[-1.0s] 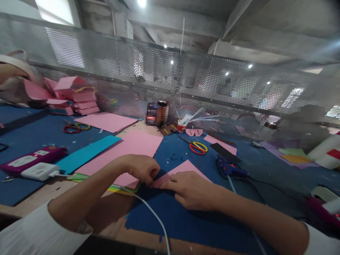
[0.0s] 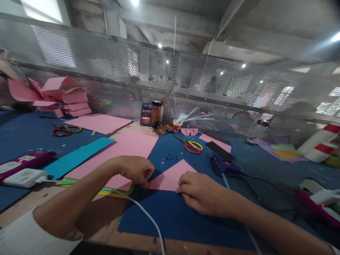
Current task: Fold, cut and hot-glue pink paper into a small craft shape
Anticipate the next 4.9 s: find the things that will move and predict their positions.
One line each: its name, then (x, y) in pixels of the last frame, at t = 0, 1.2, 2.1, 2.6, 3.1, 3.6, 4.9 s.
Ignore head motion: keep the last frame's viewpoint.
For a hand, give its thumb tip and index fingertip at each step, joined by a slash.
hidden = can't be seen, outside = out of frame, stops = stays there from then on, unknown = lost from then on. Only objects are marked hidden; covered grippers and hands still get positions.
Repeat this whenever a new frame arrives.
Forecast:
pink paper triangle: (176, 176) (185, 178) (185, 177) stops
left hand: (145, 188)/(144, 182) (168, 189)/(168, 190) (169, 187)/(168, 188) (169, 186)/(169, 188) (169, 185)/(167, 187) (168, 186)/(167, 187) (175, 187)/(172, 188)
right hand: (185, 197)/(178, 196) (197, 195)/(196, 195) (200, 190)/(198, 191) (203, 190)/(201, 191) (206, 190)/(203, 191) (208, 189)/(206, 190) (209, 190)/(207, 190)

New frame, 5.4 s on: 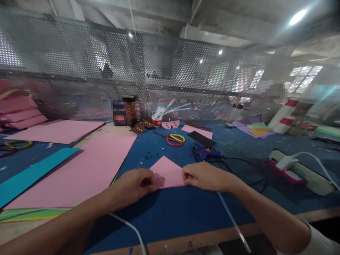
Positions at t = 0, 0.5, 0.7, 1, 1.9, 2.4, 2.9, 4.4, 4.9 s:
left hand: (157, 185)/(150, 189) (157, 185)/(150, 187) (157, 185)/(150, 187) (155, 185)/(153, 186) (157, 193)/(164, 192) (162, 193)/(171, 189) (161, 193)/(173, 187) unknown
right hand: (188, 182)/(187, 182) (186, 183)/(187, 181) (186, 183)/(187, 182) (186, 183)/(187, 181) (187, 184)/(187, 182) (190, 183)/(192, 182) (193, 183)/(195, 183) (201, 182)/(200, 181) (204, 181)/(203, 181)

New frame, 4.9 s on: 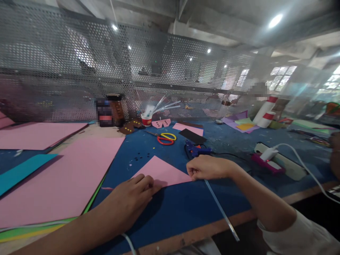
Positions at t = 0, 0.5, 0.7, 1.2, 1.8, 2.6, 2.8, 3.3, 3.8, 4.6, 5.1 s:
pink paper triangle: (158, 171) (157, 171) (156, 170) (155, 171) (156, 172) (157, 173) (157, 173) (158, 173) (152, 171) (150, 175) (148, 178)
right hand: (195, 178)/(195, 179) (192, 170)/(189, 172) (176, 180)/(167, 182) (173, 190)/(167, 189) (181, 189)/(169, 189) (196, 185)/(181, 186) (197, 185)/(182, 185) (207, 180)/(194, 184) (165, 185)/(159, 186) stops

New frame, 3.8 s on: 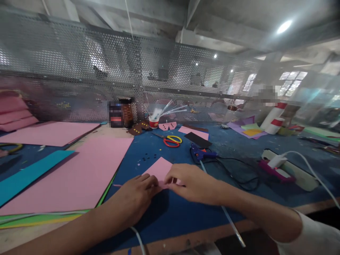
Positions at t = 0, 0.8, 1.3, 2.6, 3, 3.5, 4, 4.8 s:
pink paper triangle: (160, 171) (158, 175) (156, 178) stops
left hand: (150, 193)/(160, 194) (143, 193)/(142, 193) (132, 197)/(133, 197) (123, 198)/(123, 194) (139, 197)/(138, 192) (144, 189)/(141, 190) (141, 194)/(137, 191) (118, 198)/(114, 193)

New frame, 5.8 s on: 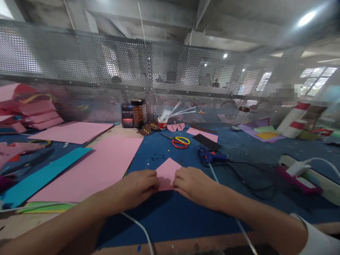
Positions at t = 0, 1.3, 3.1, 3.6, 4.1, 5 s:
pink paper triangle: (168, 175) (168, 175) (173, 179) (172, 179) (175, 179) (172, 179)
dark red eyeglasses: hidden hidden hidden hidden (144, 178) (144, 134)
right hand: (176, 188)/(177, 189) (179, 189)/(179, 189) (210, 185)/(207, 184) unknown

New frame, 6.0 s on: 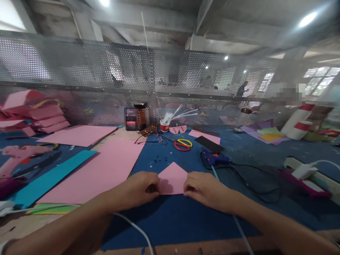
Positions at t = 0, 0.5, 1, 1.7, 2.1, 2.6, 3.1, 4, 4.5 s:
left hand: (157, 192)/(157, 194) (152, 193)/(155, 195) (155, 193)/(155, 195) (152, 194)/(154, 197) (154, 195)/(154, 195) (154, 195)/(152, 196) (154, 193)/(151, 194) (144, 195)/(144, 196) (140, 195)/(139, 196)
right hand: (185, 194)/(186, 193) (186, 194)/(186, 194) (187, 193)/(188, 193) (188, 193)/(189, 194) (187, 193)/(189, 193) (190, 192)/(190, 192) (191, 192)/(192, 190) (197, 191)/(197, 190) (202, 191)/(203, 191)

